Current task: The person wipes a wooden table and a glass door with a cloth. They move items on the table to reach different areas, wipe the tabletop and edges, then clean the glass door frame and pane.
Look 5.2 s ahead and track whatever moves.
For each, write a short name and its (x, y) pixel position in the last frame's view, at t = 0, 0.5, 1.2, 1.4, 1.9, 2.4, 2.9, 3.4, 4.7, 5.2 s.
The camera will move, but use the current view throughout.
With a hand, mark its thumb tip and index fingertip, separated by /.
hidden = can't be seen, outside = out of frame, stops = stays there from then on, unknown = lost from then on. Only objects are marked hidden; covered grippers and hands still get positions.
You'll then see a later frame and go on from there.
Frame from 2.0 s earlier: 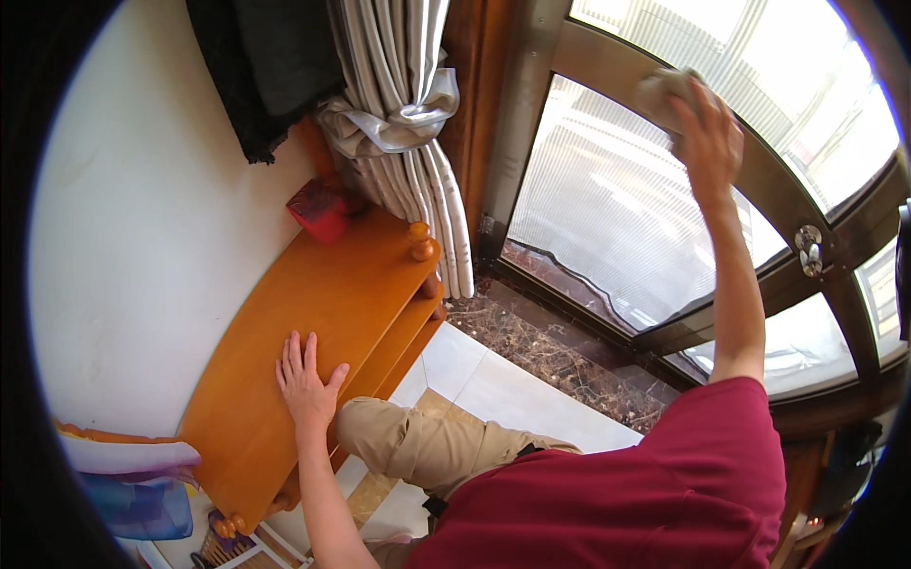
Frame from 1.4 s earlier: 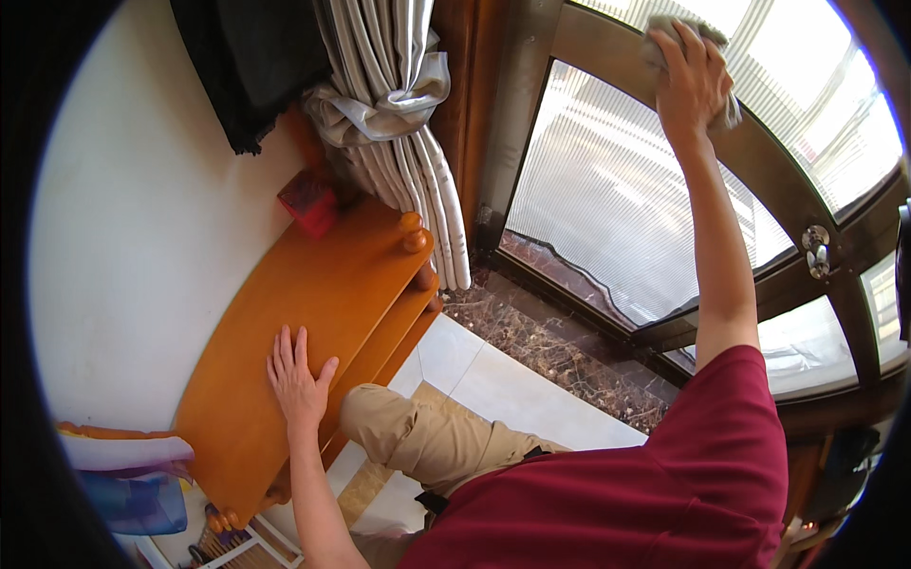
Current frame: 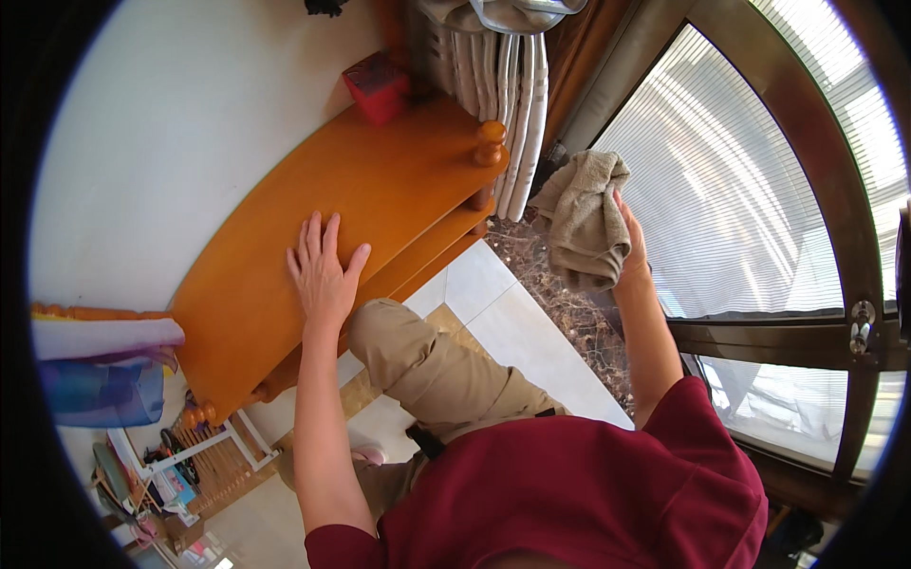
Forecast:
grey-beige cleaning cloth: (582, 219) (453, 298) (428, 349) (430, 350) (380, 363) (488, 344) (848, 308) (825, 157) hidden (607, 132)
left hand: (363, 248)/(332, 219) (407, 297)/(404, 281) (329, 325)/(340, 295) (345, 333)/(343, 312) (368, 372)/(350, 332) (340, 281)/(304, 255) (326, 282)/(297, 255) (323, 279)/(296, 253) (310, 269)/(285, 252) (312, 276)/(288, 255)
right hand: (616, 189)/(585, 188) (499, 236)/(453, 236) (466, 322)/(443, 279) (450, 316)/(437, 284) (392, 370)/(388, 315) (502, 329)/(497, 306) (847, 311)/(866, 316) (809, 154)/(814, 133) outside (591, 145)/(581, 137)

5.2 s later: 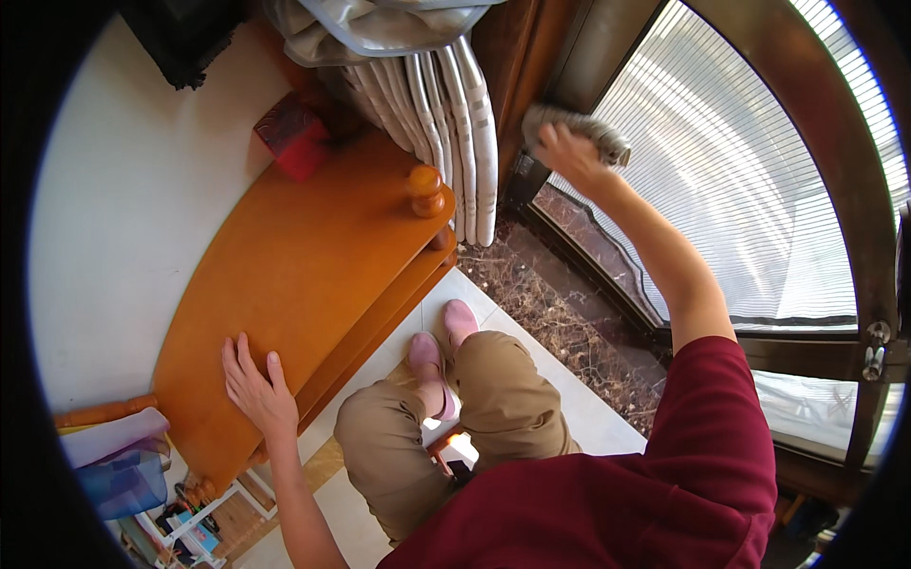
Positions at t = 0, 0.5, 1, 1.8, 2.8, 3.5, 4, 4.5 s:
grey-beige cleaning cloth: (576, 135) outside (890, 239) (875, 253) hidden hidden (811, 366) (820, 338)
left hand: (268, 354)/(240, 335) (267, 342)/(242, 324) (271, 333)/(244, 318) (263, 332)/(239, 318) unknown
right hand: (559, 152)/(546, 144) outside unknown

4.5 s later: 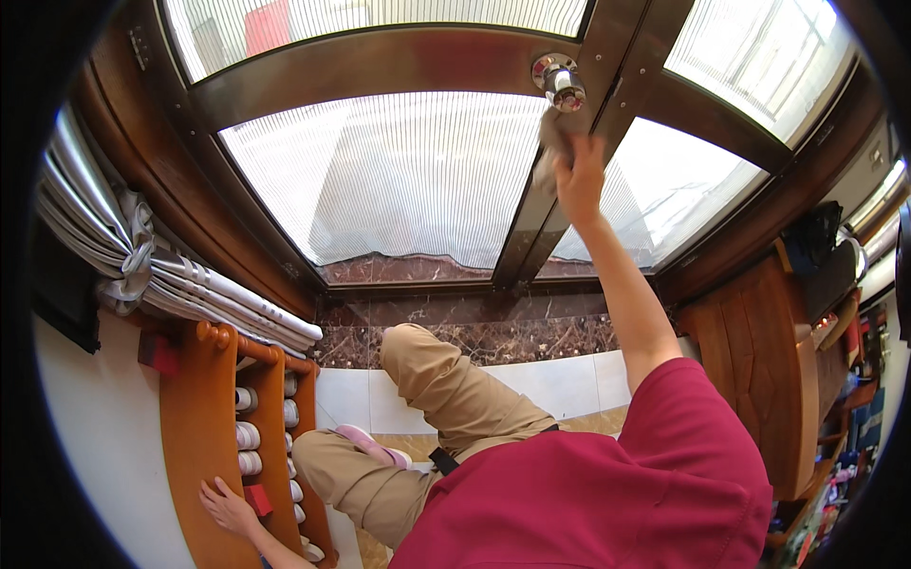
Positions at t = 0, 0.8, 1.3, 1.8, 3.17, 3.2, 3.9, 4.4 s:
grey-beige cleaning cloth: (558, 145) (600, 80) (455, 82) (643, 114) (520, 268) (524, 262) (412, 116) (278, 177)
left hand: (216, 479)/(200, 482) (217, 477)/(201, 480) (217, 478)/(202, 480) (215, 483)/(200, 485) (215, 503)/(200, 502) (216, 500)/(201, 499) (222, 490)/(206, 491) (222, 492)/(207, 491)
right hand: (558, 159)/(569, 137) (602, 99)/(614, 77) (460, 76)/(468, 47) (644, 132)/(649, 107) (541, 262)/(546, 258) (545, 258)/(550, 253) (395, 112)/(432, 92) (239, 196)/(232, 194)

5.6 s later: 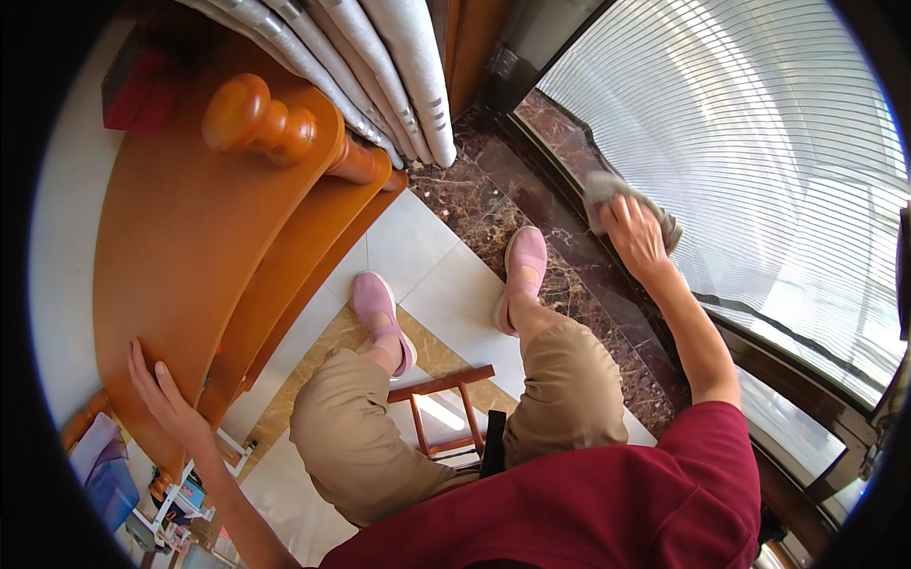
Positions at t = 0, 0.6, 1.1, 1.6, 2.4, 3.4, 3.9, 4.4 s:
grey-beige cleaning cloth: (626, 206) (570, 171) (681, 295) hidden hidden hidden hidden hidden
left hand: (154, 365)/(137, 340) (151, 371)/(134, 347) (156, 359)/(138, 335) (164, 326)/(140, 310) (166, 329)/(141, 314) (169, 329)/(143, 315) (170, 321)/(145, 305) (169, 331)/(144, 317)
right hand: (612, 225)/(609, 210) (545, 186)/(544, 178) (665, 297)/(664, 294) unknown

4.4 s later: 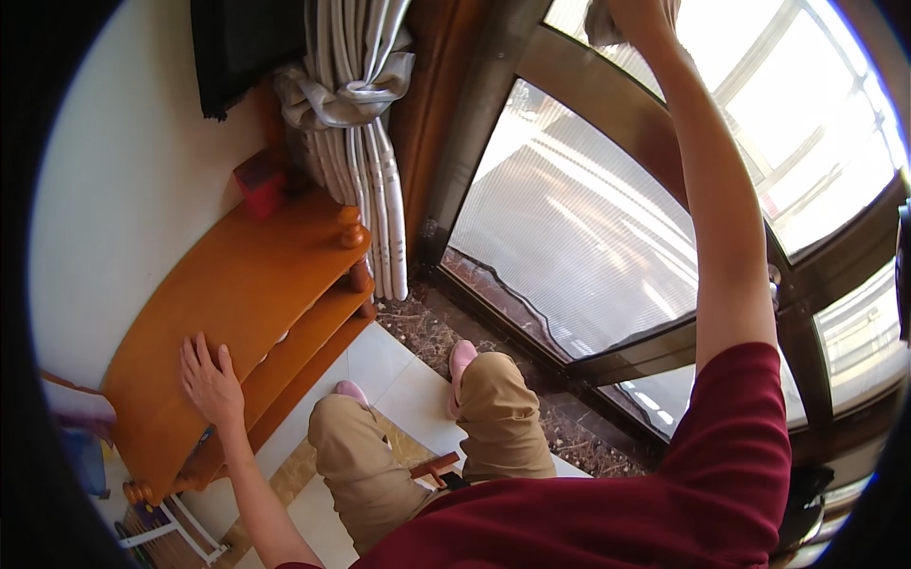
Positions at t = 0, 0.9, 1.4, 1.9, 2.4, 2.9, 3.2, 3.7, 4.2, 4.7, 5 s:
grey-beige cleaning cloth: (609, 20) (487, 68) (663, 173) (848, 230) (785, 294) (730, 299) (697, 232) (535, 101) (630, 209) (664, 259) (546, 142)
right hand: outside (504, 88)/(486, 79) (668, 214)/(661, 214) (841, 254)/(835, 236) (761, 299)/(781, 299) (735, 281)/(744, 290) (687, 209)/(708, 223) (506, 113)/(526, 97) (619, 240)/(611, 232) (647, 270)/(644, 258) (519, 154)/(509, 141)

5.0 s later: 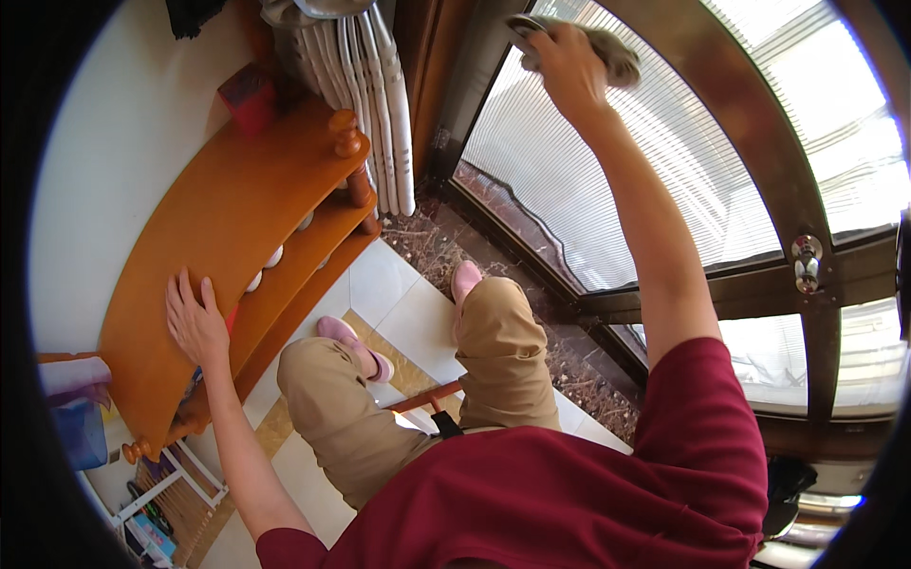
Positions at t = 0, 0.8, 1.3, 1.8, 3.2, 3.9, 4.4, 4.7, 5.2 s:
grey-beige cleaning cloth: (575, 48) (644, 209) (561, 147) (628, 268) (650, 268) (587, 250) (478, 154) (566, 245) (168, 262)
left hand: (203, 282)/(181, 271) (200, 284)/(177, 272) (197, 287)/(176, 273) (201, 281)/(177, 269) (383, 254)/(383, 253) (347, 269)/(356, 269) (357, 273)/(367, 277) (334, 295)/(343, 297) (184, 347)/(172, 338)
right hand: (543, 58)/(532, 43) (621, 216)/(617, 208) (557, 178)/(543, 167) (636, 272)/(630, 263) (635, 287)/(633, 283) (571, 267)/(567, 257) (454, 168)/(449, 165) (557, 266)/(553, 262) (169, 235)/(157, 208)

